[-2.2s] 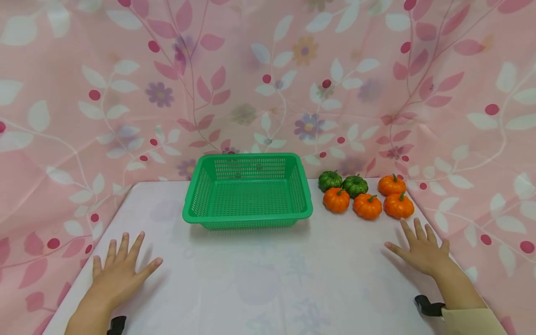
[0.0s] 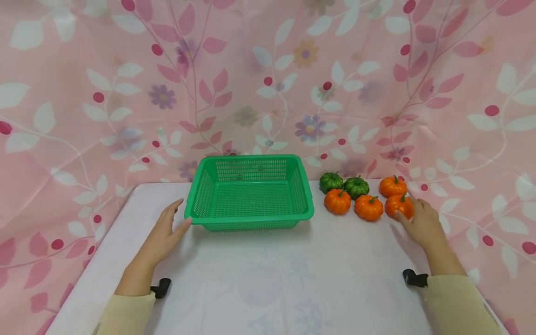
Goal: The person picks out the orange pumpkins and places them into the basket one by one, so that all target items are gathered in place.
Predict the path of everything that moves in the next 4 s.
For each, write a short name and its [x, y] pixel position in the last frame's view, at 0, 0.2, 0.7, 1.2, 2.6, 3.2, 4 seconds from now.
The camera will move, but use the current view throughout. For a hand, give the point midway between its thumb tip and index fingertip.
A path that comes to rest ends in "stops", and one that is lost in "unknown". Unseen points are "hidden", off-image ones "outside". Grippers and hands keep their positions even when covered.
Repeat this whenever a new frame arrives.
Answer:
small orange pumpkin: [399, 207] [399, 207] [399, 207] [399, 207] [401, 209] [401, 206] [387, 192]
right hand: [403, 204] [405, 201] [405, 198] [403, 198] [406, 203] [403, 201] [386, 188]

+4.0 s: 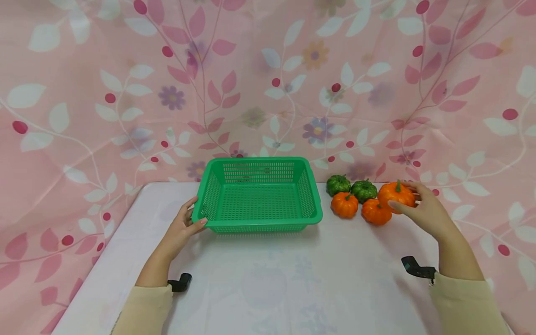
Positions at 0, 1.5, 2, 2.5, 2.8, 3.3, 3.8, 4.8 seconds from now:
small orange pumpkin: [396, 196] [322, 181] [301, 180] [280, 181] [267, 186] [247, 193] [232, 198] [229, 207]
right hand: [395, 192] [322, 175] [299, 175] [277, 177] [264, 183] [243, 191] [227, 195] [226, 204]

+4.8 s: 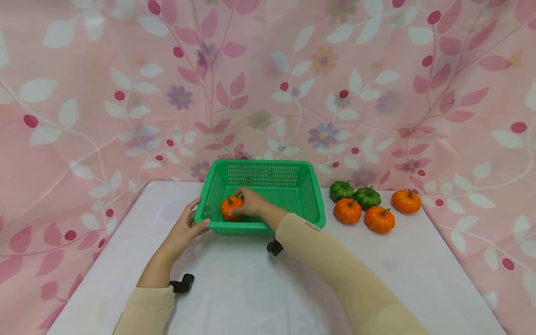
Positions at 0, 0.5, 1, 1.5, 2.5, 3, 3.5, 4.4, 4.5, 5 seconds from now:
right hand: [229, 206] [230, 205] [230, 205] [232, 199] [243, 192] [260, 190] [284, 196] [337, 191] [344, 191] [365, 193]

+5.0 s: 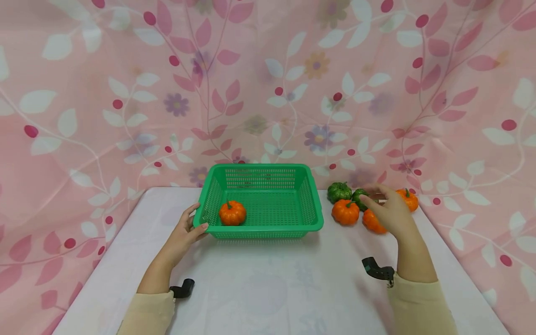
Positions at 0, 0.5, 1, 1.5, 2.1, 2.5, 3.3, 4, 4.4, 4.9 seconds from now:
small orange pumpkin: [375, 221] [375, 221] [375, 221] [375, 221] [375, 221] [377, 220] [379, 217] [381, 205] [376, 193] [356, 183]
right hand: [361, 193] [374, 198] [383, 205] [386, 210] [382, 216] [383, 218] [385, 214] [387, 201] [382, 190] [363, 180]

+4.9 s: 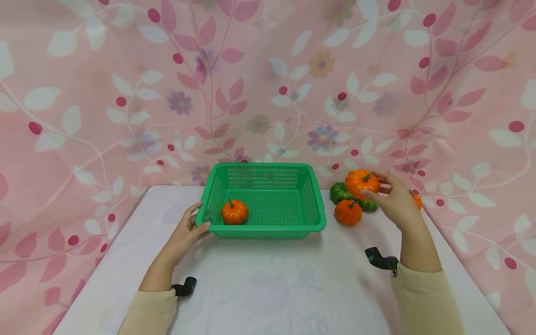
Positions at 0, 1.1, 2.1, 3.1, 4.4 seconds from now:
small orange pumpkin: [362, 184] [316, 172] [284, 169] [269, 183] [264, 194]
right hand: [367, 180] [319, 169] [284, 166] [267, 180] [265, 190]

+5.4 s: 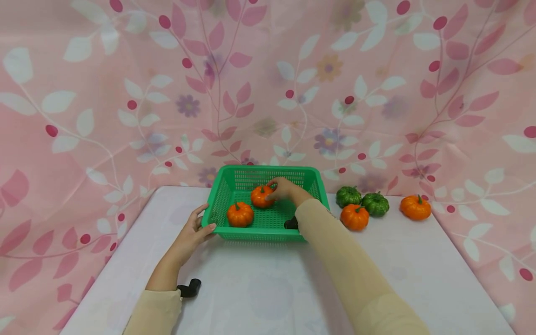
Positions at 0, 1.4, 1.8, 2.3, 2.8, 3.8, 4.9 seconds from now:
right hand: [263, 193] [267, 185] [267, 180] [272, 176] [280, 172] [314, 175] [357, 184]

